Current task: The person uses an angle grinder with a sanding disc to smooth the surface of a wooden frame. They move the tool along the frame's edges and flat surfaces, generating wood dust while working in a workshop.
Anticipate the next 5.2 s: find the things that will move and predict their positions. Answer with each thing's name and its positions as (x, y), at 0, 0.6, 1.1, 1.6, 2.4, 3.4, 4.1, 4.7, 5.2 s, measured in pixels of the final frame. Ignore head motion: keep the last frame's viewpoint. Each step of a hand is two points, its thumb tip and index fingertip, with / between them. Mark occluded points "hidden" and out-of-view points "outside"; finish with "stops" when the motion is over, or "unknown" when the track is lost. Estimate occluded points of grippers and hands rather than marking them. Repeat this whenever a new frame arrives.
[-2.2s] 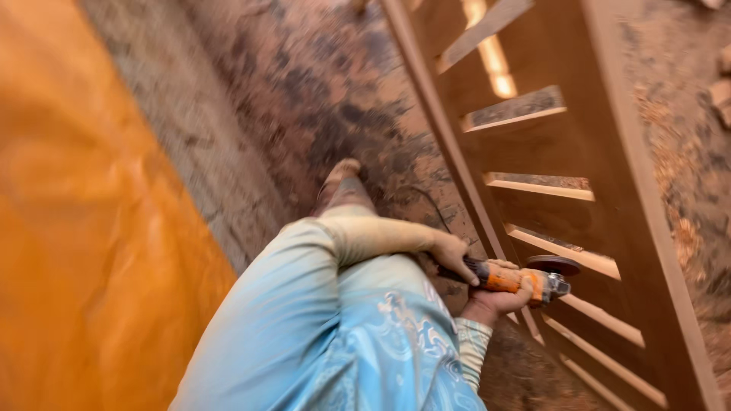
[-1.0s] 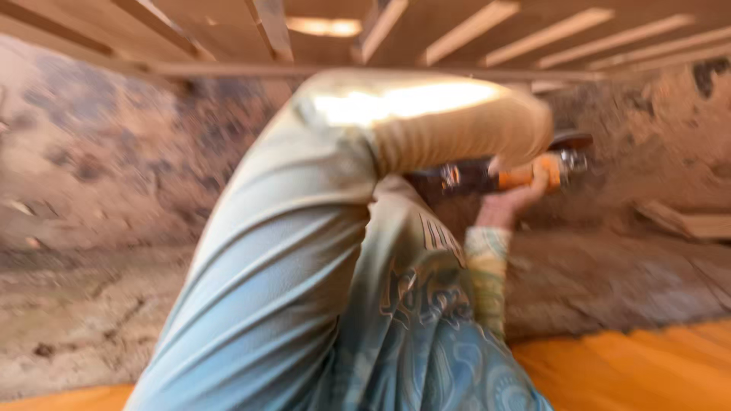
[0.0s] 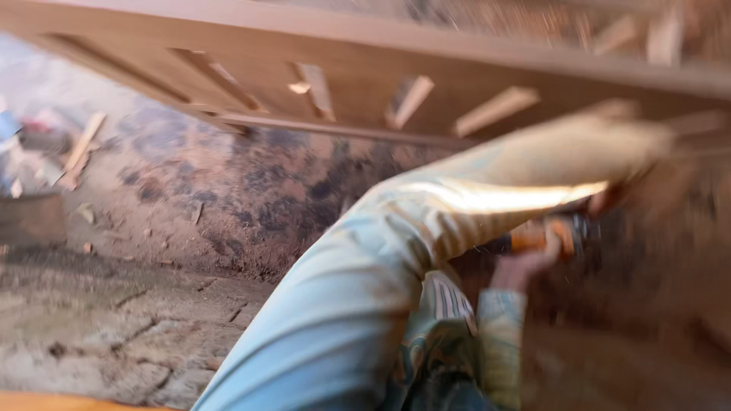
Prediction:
orange angle grinder with sanding disc: (539, 237) (566, 224) (556, 224) (535, 238) (558, 275) (605, 265) (602, 270) (585, 234) (572, 195)
left hand: (597, 232)/(608, 211) (547, 248)/(536, 205) (527, 255)/(511, 227) (490, 264)/(486, 242) (512, 286)/(509, 260) (578, 293)/(577, 262) (558, 281)/(570, 261) (533, 239)/(551, 223) (524, 188)/(529, 189)
right hand: (553, 241)/(543, 232) (576, 213)/(560, 205) (569, 210)/(551, 206) (534, 235)/(526, 229) (567, 273)/(557, 264) (605, 253)/(593, 244) (610, 263)/(596, 253) (597, 230)/(583, 223) (586, 185)/(579, 180)

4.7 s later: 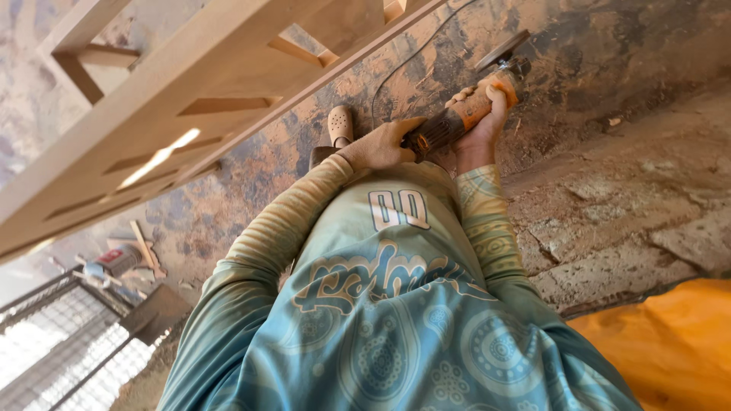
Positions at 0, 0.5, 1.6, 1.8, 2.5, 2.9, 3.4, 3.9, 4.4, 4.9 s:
orange angle grinder with sanding disc: (475, 105) (436, 74) outside outside outside outside outside outside outside outside
left hand: (411, 157)/(429, 122) (373, 112)/(392, 98) (414, 20)/(401, 16) (412, 14)/(398, 8) (393, 22)/(387, 12) (413, 7)/(404, 1) outside outside (407, 19)/(391, 14) (382, 28)/(376, 14)
right hand: (493, 87)/(480, 85) (439, 55)/(437, 49) outside outside outside outside outside outside outside outside

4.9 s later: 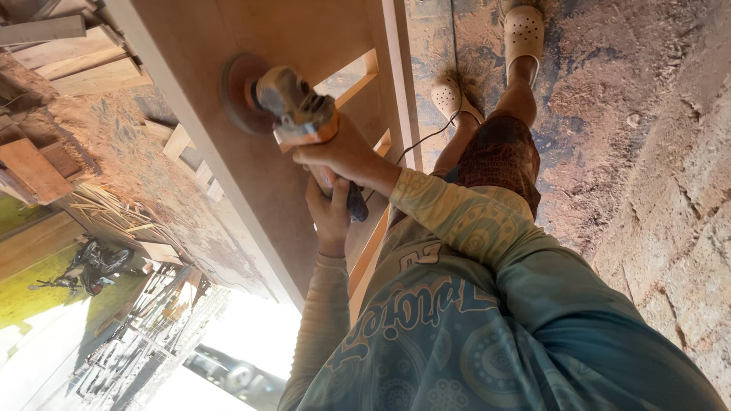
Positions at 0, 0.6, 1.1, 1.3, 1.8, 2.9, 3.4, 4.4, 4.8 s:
orange angle grinder with sanding disc: (308, 135) (314, 93) (292, 70) (305, 60) (323, 112) (362, 67) (339, 46) (306, 56) (332, 41)
left hand: (343, 175)/(336, 165) (339, 143)/(342, 138) (327, 123)/(326, 117) (330, 113)/(333, 114) (346, 161)/(344, 159) (375, 114)/(373, 117) (355, 98)/(355, 101) (340, 109)/(338, 107) (358, 93)/(353, 89)
right hand: (299, 154)/(298, 136) (296, 108)/(297, 104) (280, 91)/(282, 83) (282, 71)/(284, 68) (305, 128)/(306, 119) (349, 76)/(346, 76) (324, 58)/(323, 46) (293, 78)/(297, 68) (320, 56)/(325, 40)

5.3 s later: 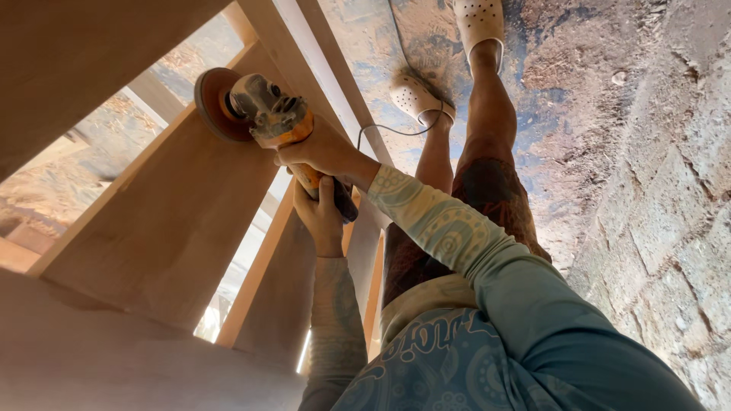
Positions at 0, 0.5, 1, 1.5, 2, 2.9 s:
orange angle grinder with sanding disc: (288, 138) (313, 107) (309, 147) (284, 223) (284, 267) (327, 145)
left hand: (326, 173)/(320, 166) (342, 142)/(338, 140) (342, 189)/(336, 182) (326, 267)/(313, 250) (329, 295)/(318, 280) (355, 181)/(349, 173)
right hand: (279, 160)/(278, 141) (303, 121)/(301, 114) (300, 165)/(297, 156) (275, 253)/(268, 232) (277, 305)/(276, 289) (323, 161)/(319, 151)

